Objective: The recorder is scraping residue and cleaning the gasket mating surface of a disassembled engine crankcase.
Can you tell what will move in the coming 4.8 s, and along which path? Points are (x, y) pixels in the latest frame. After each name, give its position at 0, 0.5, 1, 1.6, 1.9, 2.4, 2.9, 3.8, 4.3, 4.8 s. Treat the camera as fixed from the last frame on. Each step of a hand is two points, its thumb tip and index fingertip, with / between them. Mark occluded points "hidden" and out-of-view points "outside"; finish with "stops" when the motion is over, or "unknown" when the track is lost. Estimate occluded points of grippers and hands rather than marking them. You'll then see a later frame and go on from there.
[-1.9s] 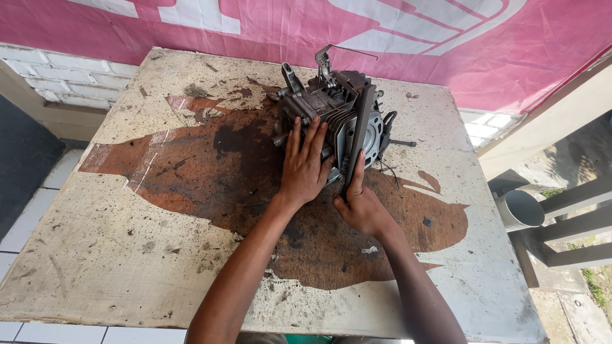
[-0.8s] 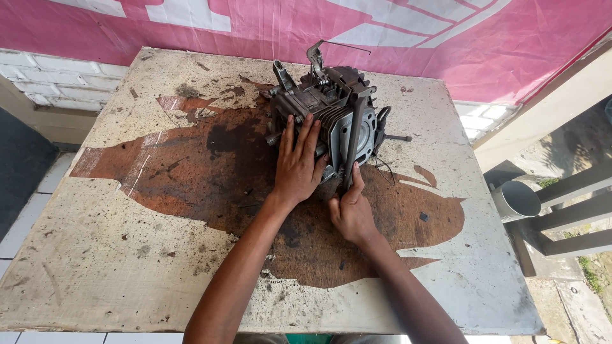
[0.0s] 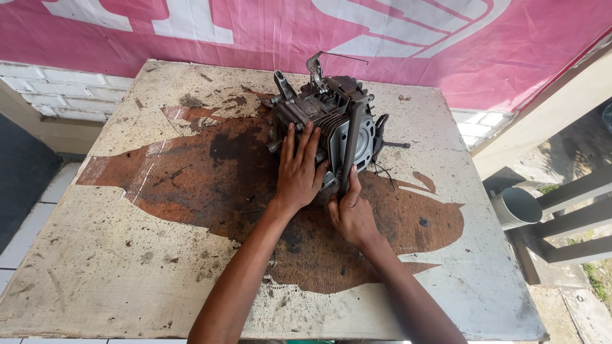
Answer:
flat metal file: (351, 148) (354, 139) (353, 145) (351, 164) (354, 143) (356, 143) (356, 143) (355, 141) (353, 143) (352, 146)

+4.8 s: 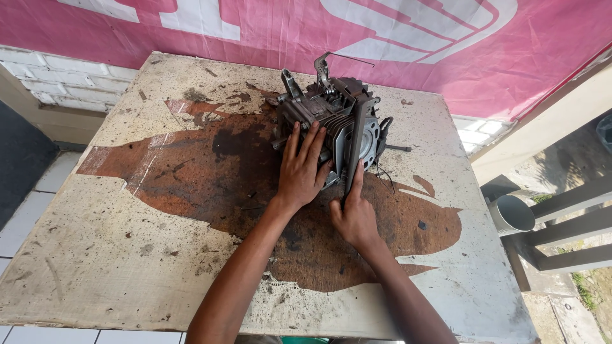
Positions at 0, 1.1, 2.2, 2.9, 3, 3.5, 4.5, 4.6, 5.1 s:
flat metal file: (356, 145) (357, 161) (354, 140) (361, 148) (354, 162) (360, 153) (356, 157) stops
left hand: (332, 159)/(325, 129) (331, 161)/(324, 131) (330, 162)/(323, 132) (336, 167)/(325, 132) (336, 167)/(324, 131) (335, 183)/(323, 131) (332, 188)/(323, 133) stops
right hand: (336, 201)/(362, 163) (332, 204)/(361, 177) (334, 193)/(363, 158) (330, 197)/(363, 165) (333, 205)/(361, 173) (336, 202)/(365, 168) (334, 205)/(361, 169) stops

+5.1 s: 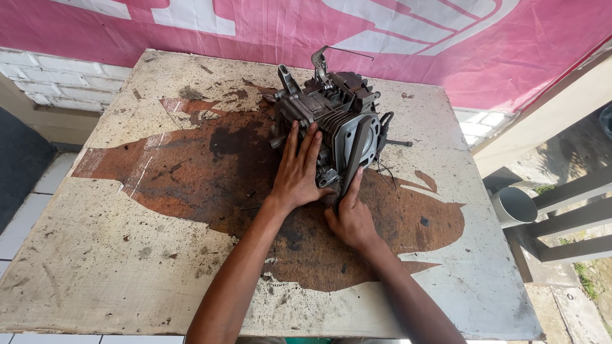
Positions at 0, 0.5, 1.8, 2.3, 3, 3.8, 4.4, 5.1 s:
flat metal file: (357, 158) (352, 162) (356, 155) (358, 148) (355, 157) (352, 157) (356, 145) (356, 150)

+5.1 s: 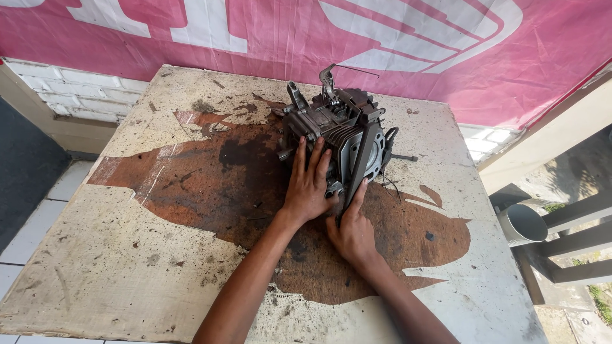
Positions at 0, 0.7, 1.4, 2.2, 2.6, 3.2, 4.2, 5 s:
right hand: (333, 218)/(366, 184) (336, 213)/(370, 177) (334, 217)/(366, 184) (348, 204)/(368, 176) (337, 209)/(363, 183) (340, 210)/(367, 176) stops

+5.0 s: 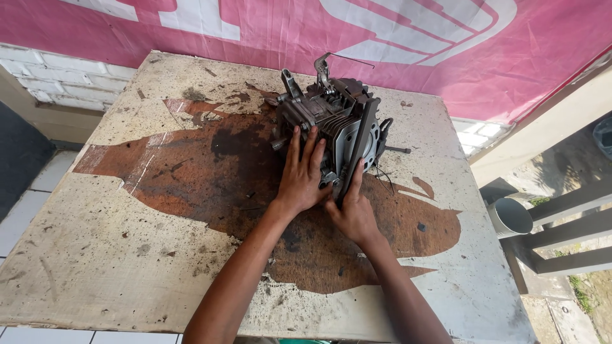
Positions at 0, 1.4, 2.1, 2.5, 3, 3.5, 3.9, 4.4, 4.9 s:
flat metal file: (360, 145) (357, 148) (361, 159) (359, 159) (387, 151) (359, 153) (354, 157) (355, 157) (351, 149)
right hand: (332, 201)/(363, 162) (337, 196)/(357, 168) (334, 206)/(358, 177) (334, 207)/(358, 175) (356, 198)/(386, 168) (339, 203)/(361, 169) (337, 207)/(357, 171) (336, 205)/(360, 172) (342, 199)/(361, 162)

